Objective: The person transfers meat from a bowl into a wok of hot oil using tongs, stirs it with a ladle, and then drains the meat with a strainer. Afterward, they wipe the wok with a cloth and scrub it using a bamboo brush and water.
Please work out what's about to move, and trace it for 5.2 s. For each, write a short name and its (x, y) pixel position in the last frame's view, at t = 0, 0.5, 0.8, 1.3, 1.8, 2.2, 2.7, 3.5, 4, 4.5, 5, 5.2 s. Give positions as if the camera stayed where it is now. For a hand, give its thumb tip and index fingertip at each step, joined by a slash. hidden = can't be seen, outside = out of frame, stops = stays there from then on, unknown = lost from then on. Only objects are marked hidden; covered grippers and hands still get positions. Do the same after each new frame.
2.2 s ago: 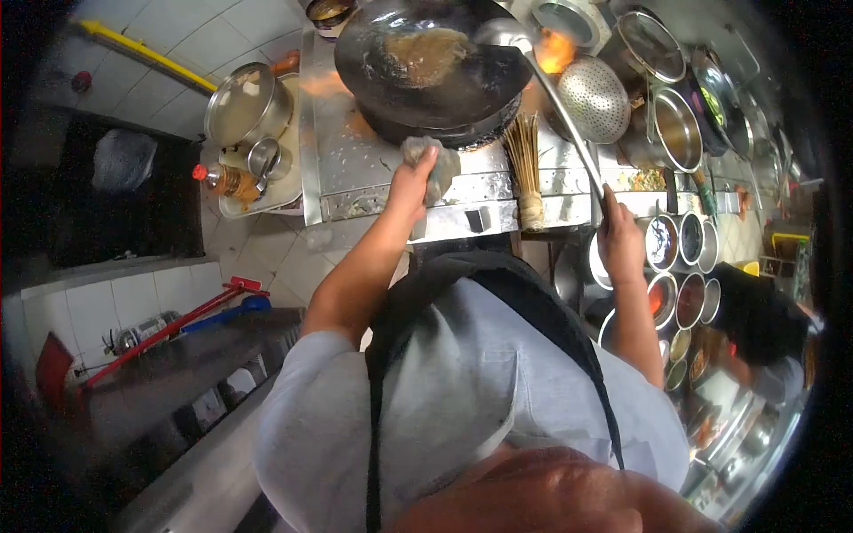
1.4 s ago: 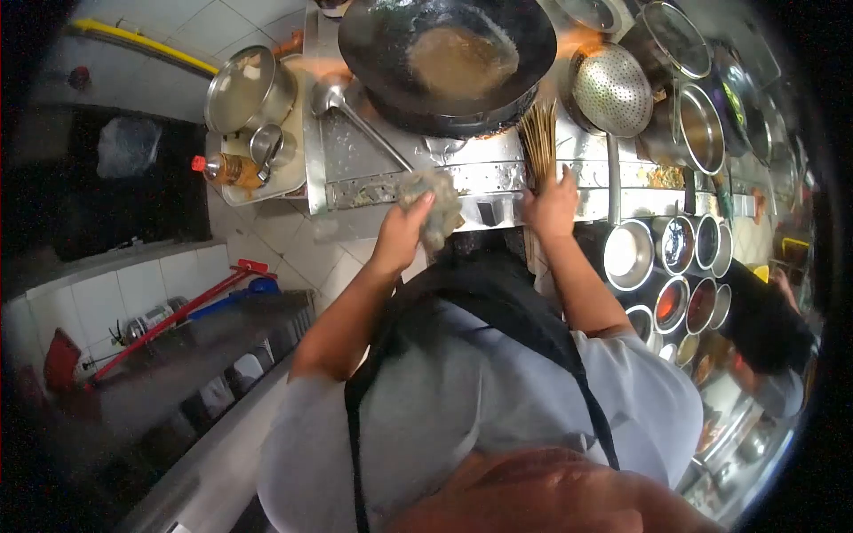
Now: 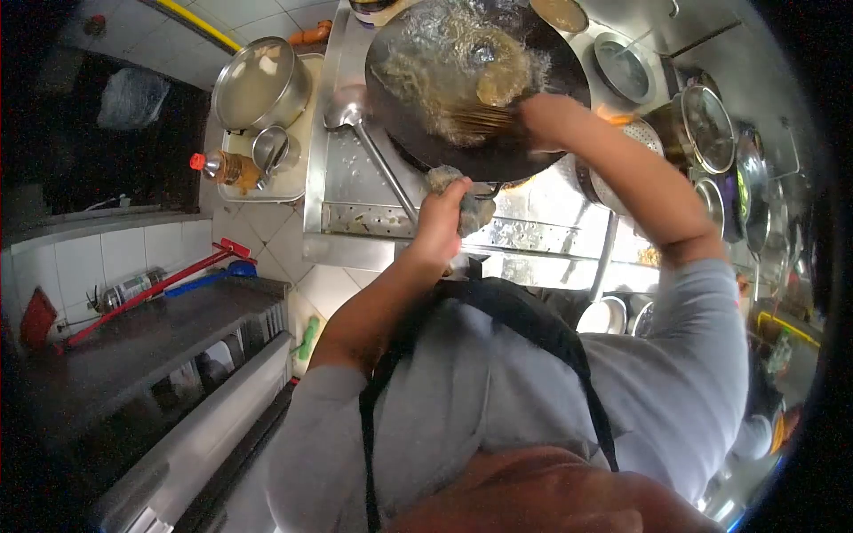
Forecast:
black wok: (477, 87) (475, 99) (474, 101) (475, 100) (476, 100) (480, 100) (495, 93) (493, 95) (479, 85) stops
bamboo wok brush: (486, 120) (474, 136) (551, 124) (522, 142) (508, 142) (456, 75) (469, 67) (548, 86) (528, 111) (531, 103) (521, 113) (469, 38)
left hand: (467, 177)/(473, 180) (462, 178)/(470, 179) (457, 170)/(465, 172) (451, 169)/(462, 172) (456, 169)/(467, 173) (462, 178)/(466, 175) (464, 179)/(471, 179) (467, 180)/(474, 182) (457, 169)/(466, 174) (455, 173)/(462, 181) (454, 173)/(461, 177) (458, 180)/(456, 169)
right hand: (533, 123)/(534, 119) (524, 158)/(500, 128) (585, 136)/(579, 131) (558, 143)/(557, 142) (556, 154)/(554, 146) (490, 95)/(487, 88) (495, 93)/(494, 88) (567, 103)/(569, 101) (569, 129)/(561, 118) (567, 124)/(563, 111) (570, 135)/(567, 122) (508, 68)/(508, 57)

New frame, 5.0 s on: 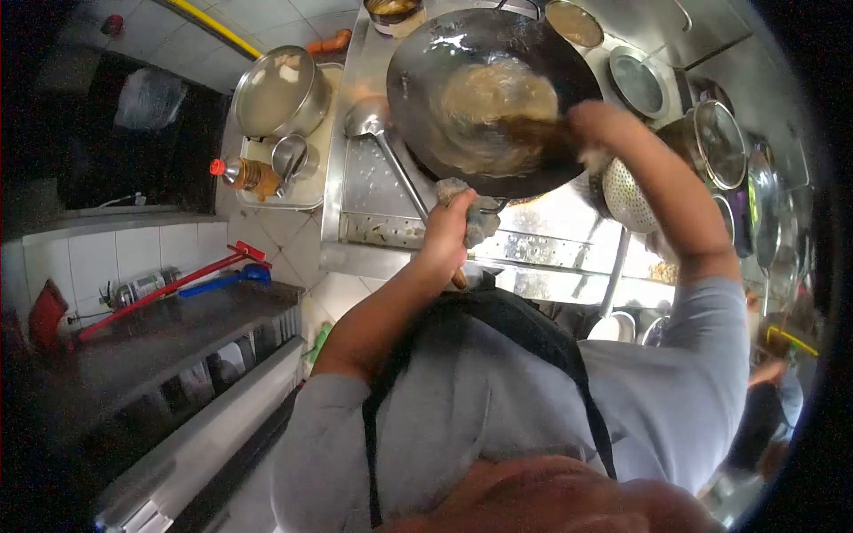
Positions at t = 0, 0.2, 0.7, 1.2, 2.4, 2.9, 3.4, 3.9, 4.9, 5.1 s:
black wok: (494, 103) (494, 103) (493, 103) (496, 103) (486, 126) (503, 174) (535, 176) (485, 156) (501, 98) (501, 98)
long steel ladle: (397, 171) (397, 171) (397, 171) (397, 171) (397, 171) (397, 171) (397, 171) (397, 171) (399, 201) (398, 201)
bamboo wok brush: (536, 131) (486, 55) (504, 139) (545, 92) (609, 261) (582, 135) (598, 138) (647, 169) (570, 247) (570, 247)
grey cloth: (467, 211) (467, 209) (466, 208) (469, 207) (441, 253) (460, 298) (573, 251) (415, 284) (338, 325) (349, 315)
left hand: (470, 188)/(477, 192) (474, 196)/(472, 185) (470, 185)/(477, 192) (470, 187)/(477, 190) (461, 249)/(463, 249) (485, 292)/(481, 292) (593, 284)/(565, 252) (435, 267)/(424, 258) (347, 318)/(343, 310) (360, 310)/(358, 299)
right hand: (584, 152)/(581, 139) (524, 85)/(524, 73) (551, 154)/(536, 135) (577, 115)/(572, 102) (584, 308)/(605, 292) (602, 189)/(616, 149) (605, 187)/(615, 155) (634, 233)/(655, 201) (451, 265)/(463, 250) (449, 271)/(450, 255)

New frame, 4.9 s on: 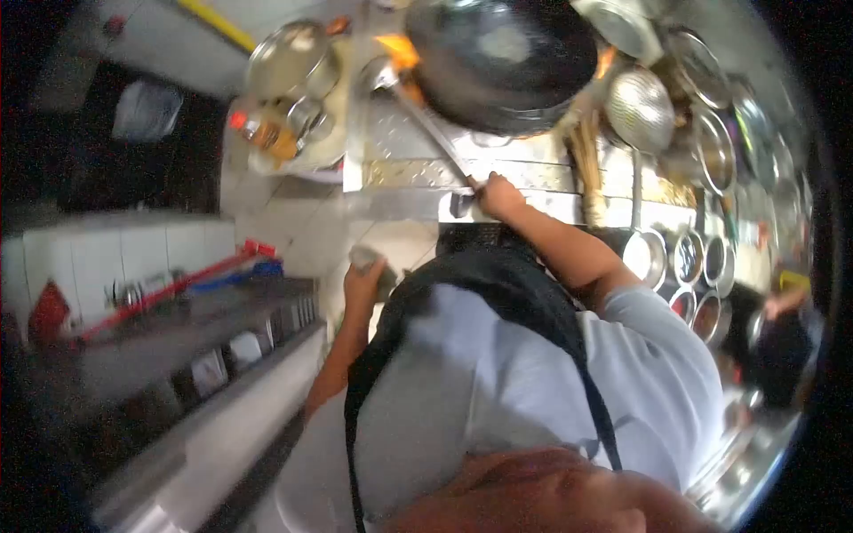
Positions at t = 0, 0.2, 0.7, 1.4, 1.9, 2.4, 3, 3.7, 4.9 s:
long steel ladle: (426, 127) (426, 125) (468, 110) (657, 33) (665, 41) (648, 45) outside outside (645, 34)
grey cloth: (372, 268) (383, 258) (415, 228) (436, 225) (443, 219) (407, 245) (391, 261) (396, 263) (403, 290)
left hand: (382, 256)/(375, 253) (395, 248)/(390, 242) (427, 237)/(414, 222) (450, 228)/(434, 219) (459, 223)/(448, 218) (412, 252)/(400, 245) (401, 265)/(386, 257) (404, 270)/(390, 262) (410, 293)/(399, 292)
right hand: (482, 191)/(490, 178) (481, 196)/(479, 184) (525, 228)/(524, 224) (671, 68)/(672, 70) (690, 75)/(692, 77) (672, 51)/(676, 58) outside outside (672, 37)/(667, 42)

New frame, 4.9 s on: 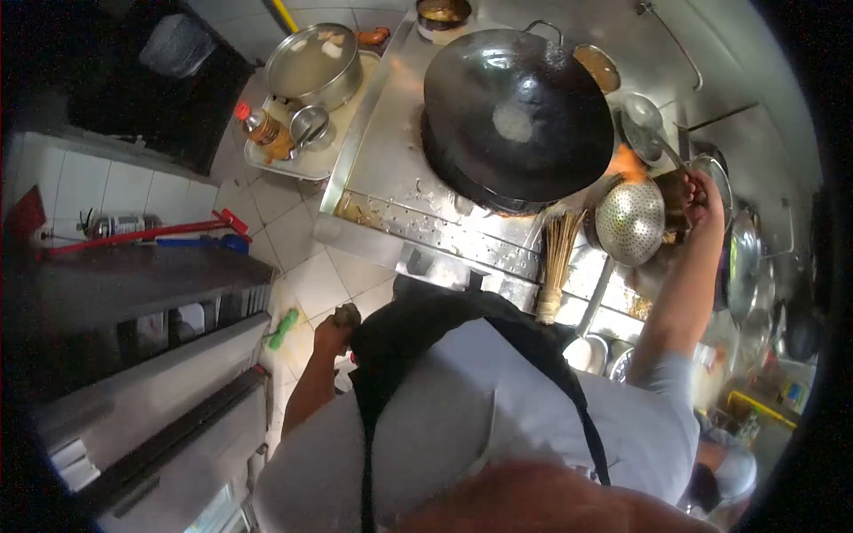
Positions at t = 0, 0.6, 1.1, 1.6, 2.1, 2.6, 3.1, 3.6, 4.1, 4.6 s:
long steel ladle: (666, 151) (666, 121) (654, 161) (668, 185) (614, 219) (415, 196) (417, 171) stops
bamboo wok brush: (556, 265) (556, 265) (556, 265) (556, 265) (556, 265) (556, 265) (560, 255) (543, 161) (567, 119) (502, 134)
grey cloth: (346, 318) (337, 330) (345, 297) (492, 211) (484, 218) (350, 284) (427, 270) (486, 211) stops
left hand: (352, 324)/(342, 318) (341, 338)/(335, 331) (352, 297)/(339, 289) (499, 194)/(505, 194) (489, 203)/(493, 205) (353, 283)/(357, 267) (426, 251)/(434, 251) (498, 188)/(503, 194) stops
right hand: (693, 164)/(685, 167) (671, 163)/(676, 161) (679, 174)/(677, 178) (691, 254)/(685, 248) (586, 350)/(606, 322) (462, 319)/(458, 284) (545, 296)/(570, 285) (566, 205)/(572, 180) (601, 160)/(596, 127) (542, 155)/(538, 144)

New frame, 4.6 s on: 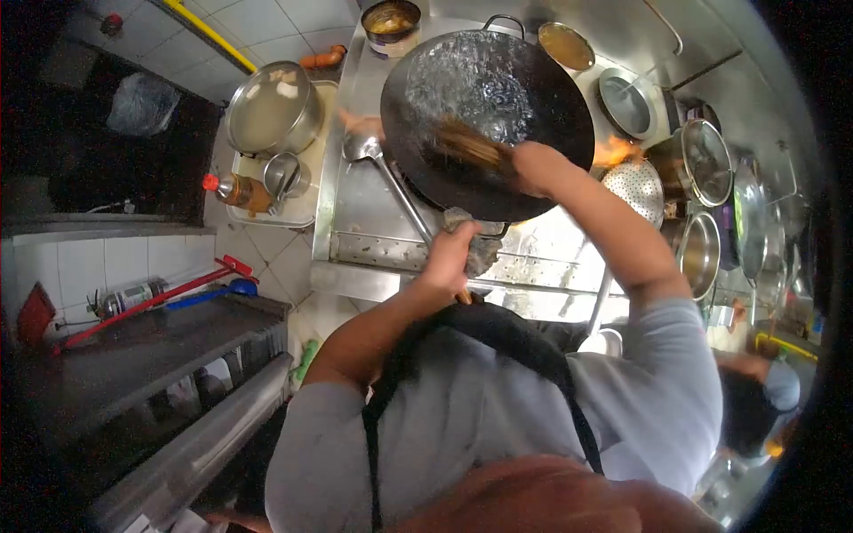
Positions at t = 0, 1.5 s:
bamboo wok brush: (477, 148) (522, 89)
right hand: (522, 168)/(517, 155) (544, 124)/(543, 111)

